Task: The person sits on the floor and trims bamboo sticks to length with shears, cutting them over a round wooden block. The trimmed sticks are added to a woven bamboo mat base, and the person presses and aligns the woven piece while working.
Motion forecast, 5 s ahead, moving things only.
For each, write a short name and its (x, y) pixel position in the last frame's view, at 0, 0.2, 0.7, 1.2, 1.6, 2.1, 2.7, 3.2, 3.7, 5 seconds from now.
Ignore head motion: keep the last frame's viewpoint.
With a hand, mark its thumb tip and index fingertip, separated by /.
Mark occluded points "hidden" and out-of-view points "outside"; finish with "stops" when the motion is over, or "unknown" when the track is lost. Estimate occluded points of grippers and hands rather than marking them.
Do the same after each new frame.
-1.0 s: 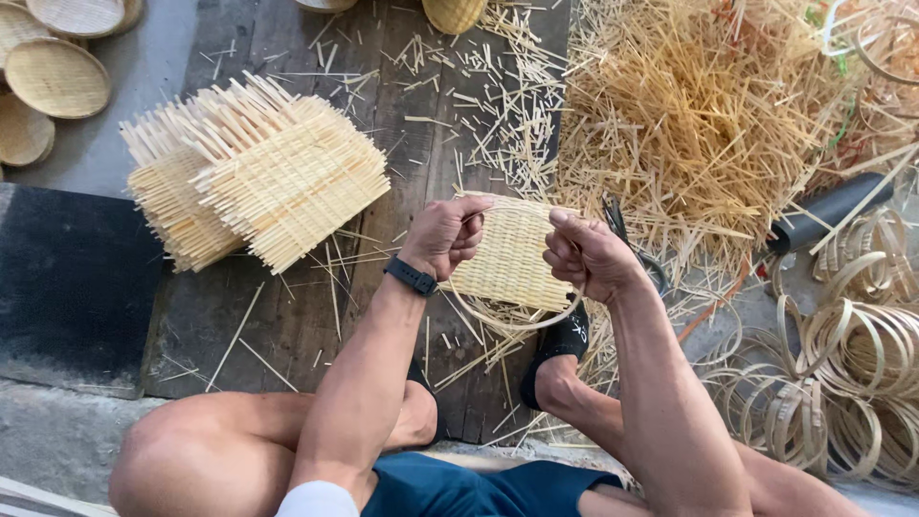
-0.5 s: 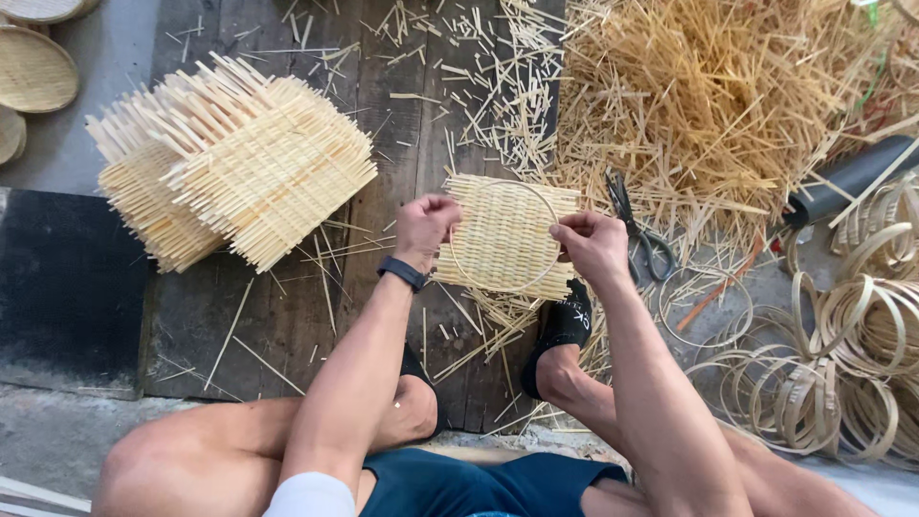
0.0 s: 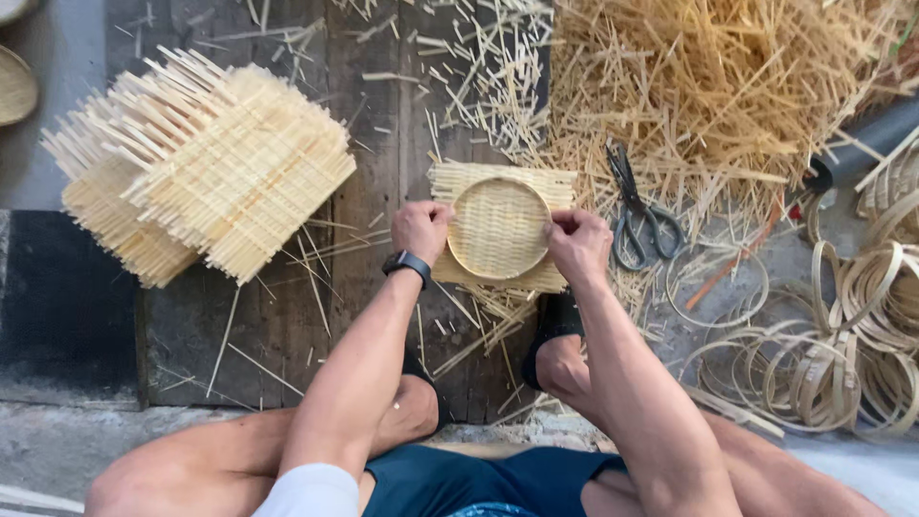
thin bamboo ring: (498, 228) (496, 227) (497, 227) (503, 224) (500, 231) (514, 232) (513, 235) (503, 255) (490, 260) (472, 266)
small woven bamboo mat: (501, 227) (501, 227) (501, 227) (501, 227) (501, 227) (518, 221) (519, 224) (509, 251) (503, 260) (483, 268)
left hand: (451, 210)/(447, 208) (451, 204)/(445, 206) (451, 204)/(446, 203) (455, 204)/(453, 201) (453, 211)/(450, 207) (507, 189)/(513, 182) (508, 196)/(511, 187) (499, 194)/(502, 195) (495, 197)/(489, 200) (432, 228)/(432, 237)
right hand: (552, 225)/(554, 218) (549, 224)/(555, 219) (547, 230)/(554, 226) (550, 228)/(558, 223) (543, 235)/(556, 228) (472, 286)/(481, 227) (474, 287)/(478, 238) (513, 210)/(511, 199) (508, 214)/(508, 209) (450, 207)/(473, 226)

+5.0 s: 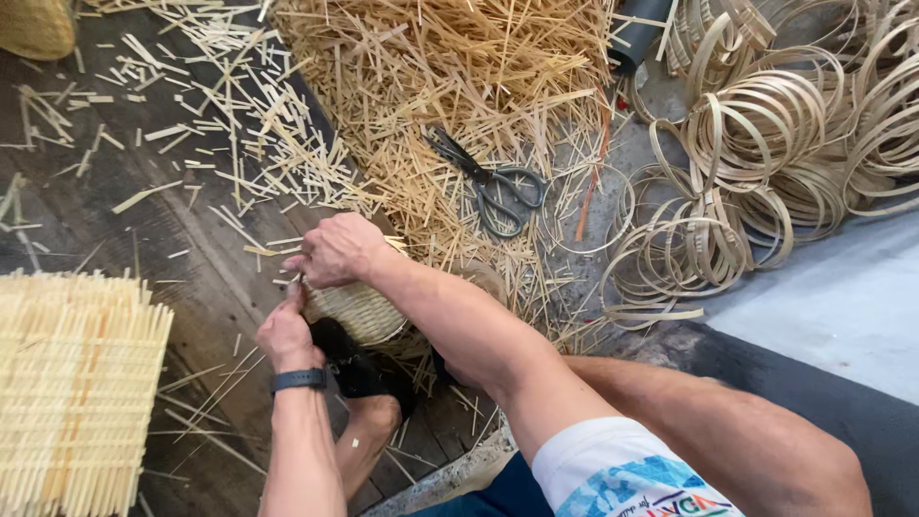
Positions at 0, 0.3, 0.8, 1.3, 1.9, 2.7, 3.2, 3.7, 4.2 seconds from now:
small woven bamboo mat: (356, 303) (356, 290) (365, 268) (348, 260) (359, 261) (366, 263) (377, 275) (364, 269) (358, 270)
dark metal shears: (485, 181) (485, 181) (479, 173) (479, 182) (455, 280) (450, 215) (424, 219) (444, 216) (435, 216)
round wooden block: hidden hidden (349, 253) (342, 264) (354, 262) (363, 259) (373, 269) (361, 263) (359, 266)
left hand: (294, 285)/(302, 290) (313, 255)/(285, 247) (358, 304)/(362, 287) (380, 280)/(318, 240) (393, 280)/(323, 245) (396, 283)/(346, 232) (377, 303)/(376, 242) (386, 288)/(347, 239) (369, 303)/(362, 244)
right hand: (287, 265)/(328, 264) (300, 254)/(312, 208) (505, 194)/(510, 184) (494, 222)/(493, 209) (428, 282)/(444, 287) (461, 218)/(473, 197) (454, 220)/(460, 192) (461, 215)/(464, 191) (462, 221)/(464, 196)

